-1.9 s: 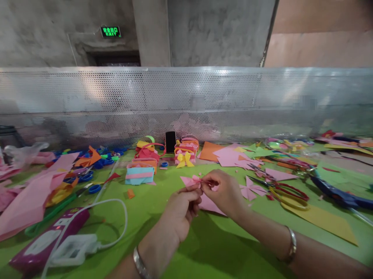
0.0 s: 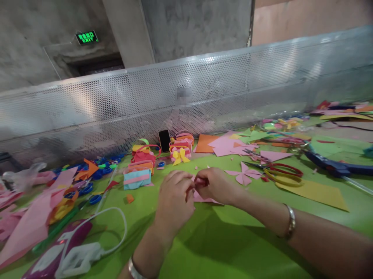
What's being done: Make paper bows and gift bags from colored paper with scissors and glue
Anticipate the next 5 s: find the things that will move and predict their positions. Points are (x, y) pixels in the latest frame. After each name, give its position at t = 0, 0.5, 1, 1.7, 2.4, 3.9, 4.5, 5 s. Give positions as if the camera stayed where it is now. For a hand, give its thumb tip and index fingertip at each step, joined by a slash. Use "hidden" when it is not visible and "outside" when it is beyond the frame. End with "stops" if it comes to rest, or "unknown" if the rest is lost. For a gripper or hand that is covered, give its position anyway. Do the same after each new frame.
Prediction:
pink paper bow: (195, 183) (195, 187) (194, 188) (194, 186) (193, 185) (186, 178) (185, 185) (187, 186)
left hand: (190, 187)/(197, 189) (191, 190)/(194, 191) (190, 187)/(189, 189) (191, 185)/(189, 183) (190, 192)/(186, 173) (190, 187)/(186, 186) (188, 190)/(190, 191) (193, 196)/(188, 192)
right hand: (203, 188)/(206, 190) (202, 192)/(207, 193) (199, 198)/(202, 198) (197, 194)/(204, 196) (196, 189)/(204, 191) (191, 184)/(189, 191) (192, 183)/(190, 189) (194, 183)/(192, 189)

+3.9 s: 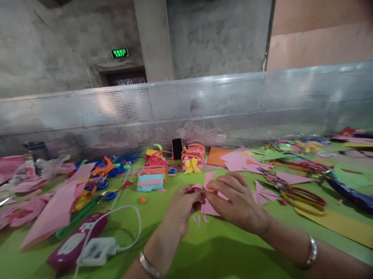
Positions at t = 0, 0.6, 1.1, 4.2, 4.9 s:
pink paper bow: (205, 186) (203, 192) (205, 193) (220, 198) (219, 197)
blue hot glue gun: (351, 196) (351, 196) (351, 196) (270, 228) (266, 229)
left hand: (208, 195)/(204, 194) (205, 198)/(207, 199) (211, 205)/(206, 199) (218, 207)/(214, 196) (218, 209)/(215, 197)
right hand: (210, 192)/(207, 199) (210, 192)/(208, 198) (211, 192)/(209, 198) (261, 245)/(267, 243) (258, 246)/(258, 244)

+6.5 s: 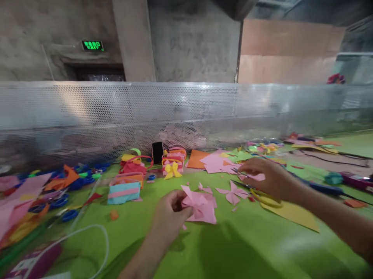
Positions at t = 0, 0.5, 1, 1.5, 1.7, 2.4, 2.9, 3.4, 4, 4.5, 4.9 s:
pink paper bow: (195, 202) (191, 202) (195, 204) (197, 206) (198, 207) (197, 206) (199, 207) (192, 198) (189, 203) (194, 204) (187, 201)
yellow paper sheet: (293, 214) (293, 214) (293, 214) (293, 214) (293, 214) (293, 214) (293, 214) (293, 214) (286, 218) (249, 228) (197, 215)
left hand: (195, 210)/(193, 198) (194, 211)/(192, 204) (197, 218)/(196, 210) (202, 219)/(199, 210) (203, 221)/(200, 209) (201, 210)/(198, 211) (197, 212)/(200, 208) (194, 200)/(190, 199) (184, 202)/(186, 198) (193, 207)/(191, 197) (191, 205)/(190, 198)
right hand: (245, 177)/(240, 173) (199, 204)/(200, 212) (201, 205)/(202, 212) (205, 209)/(203, 215) (205, 210)/(204, 216) (204, 211)/(203, 217) (204, 211)/(204, 215) (205, 201)/(200, 201) (302, 242)/(289, 225) (260, 223)/(246, 221) (203, 214)/(199, 213)

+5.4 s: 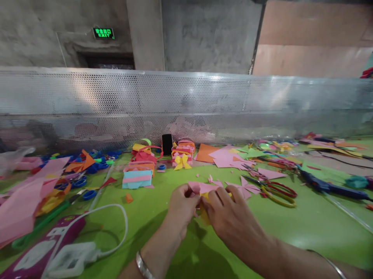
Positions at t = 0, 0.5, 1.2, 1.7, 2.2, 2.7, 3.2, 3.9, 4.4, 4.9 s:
pink paper bow: (199, 190) (201, 190) (201, 191) (202, 190) (198, 187) (196, 185) (196, 185) (191, 188) (199, 187) (199, 185)
yellow paper sheet: (206, 206) (206, 211) (259, 185) (231, 220) (223, 221) (222, 213) (220, 211) (218, 212) (223, 204) (226, 200)
left hand: (203, 197)/(203, 191) (202, 203)/(203, 194) (202, 194)/(203, 188) (198, 194)/(203, 193) (199, 192)/(201, 190) (201, 190)/(200, 187) (202, 182)/(207, 183) (204, 195)/(197, 181) (212, 194)/(205, 188) (209, 190)/(206, 193)
right hand: (212, 206)/(207, 204) (208, 217)/(207, 211) (258, 183)/(252, 184) (221, 211)/(221, 213) (210, 208)/(211, 206) (211, 201)/(211, 199) (210, 200)/(210, 197) (210, 198)/(208, 198) (215, 192)/(215, 194) (220, 193)/(218, 197)

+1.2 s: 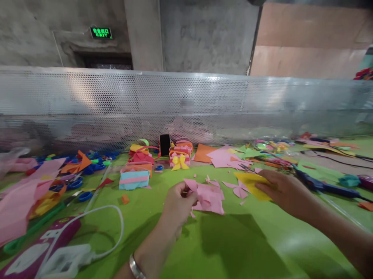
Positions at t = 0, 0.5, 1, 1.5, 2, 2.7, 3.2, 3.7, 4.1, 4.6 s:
pink paper bow: (198, 191) (199, 191) (195, 187) (193, 186) (192, 185) (188, 188) (195, 188) (196, 185) (200, 189) (201, 189)
yellow paper sheet: (255, 185) (227, 220) (219, 222) (218, 213) (216, 211) (214, 213) (219, 204) (222, 201) (231, 196) (294, 187)
left hand: (199, 195)/(200, 189) (195, 195)/(200, 193) (196, 192)/(198, 190) (198, 191)/(197, 188) (198, 183)/(204, 184) (200, 196)/(194, 181) (209, 195)/(201, 188) (205, 191)/(202, 193) (200, 193)/(201, 195) (202, 192)/(201, 195)
right hand: (254, 183)/(249, 184) (217, 212)/(218, 213) (206, 208)/(207, 206) (207, 202)/(208, 200) (207, 200)/(207, 198) (206, 198)/(205, 199) (212, 192)/(211, 195) (216, 194)/(215, 198) (226, 197)/(230, 203) (299, 174)/(298, 173)

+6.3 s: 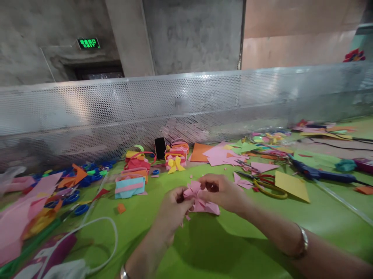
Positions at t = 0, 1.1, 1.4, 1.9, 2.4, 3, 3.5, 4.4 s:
pink paper bow: (195, 192) (198, 198) (198, 198) (197, 195) (195, 194) (199, 196) (202, 190) (206, 182)
left hand: (197, 199)/(196, 196) (204, 202)/(199, 197) (201, 201)/(198, 198) (198, 196)/(194, 193) (198, 196)/(193, 188) (199, 198)/(195, 190) (193, 184)/(198, 196) (172, 177)/(172, 179)
right hand: (200, 194)/(198, 193) (205, 199)/(202, 199) (203, 201)/(201, 200) (211, 186)/(209, 185) (199, 196)/(199, 198) (204, 200)/(202, 201) (201, 194)/(205, 193) (205, 186)/(216, 191)

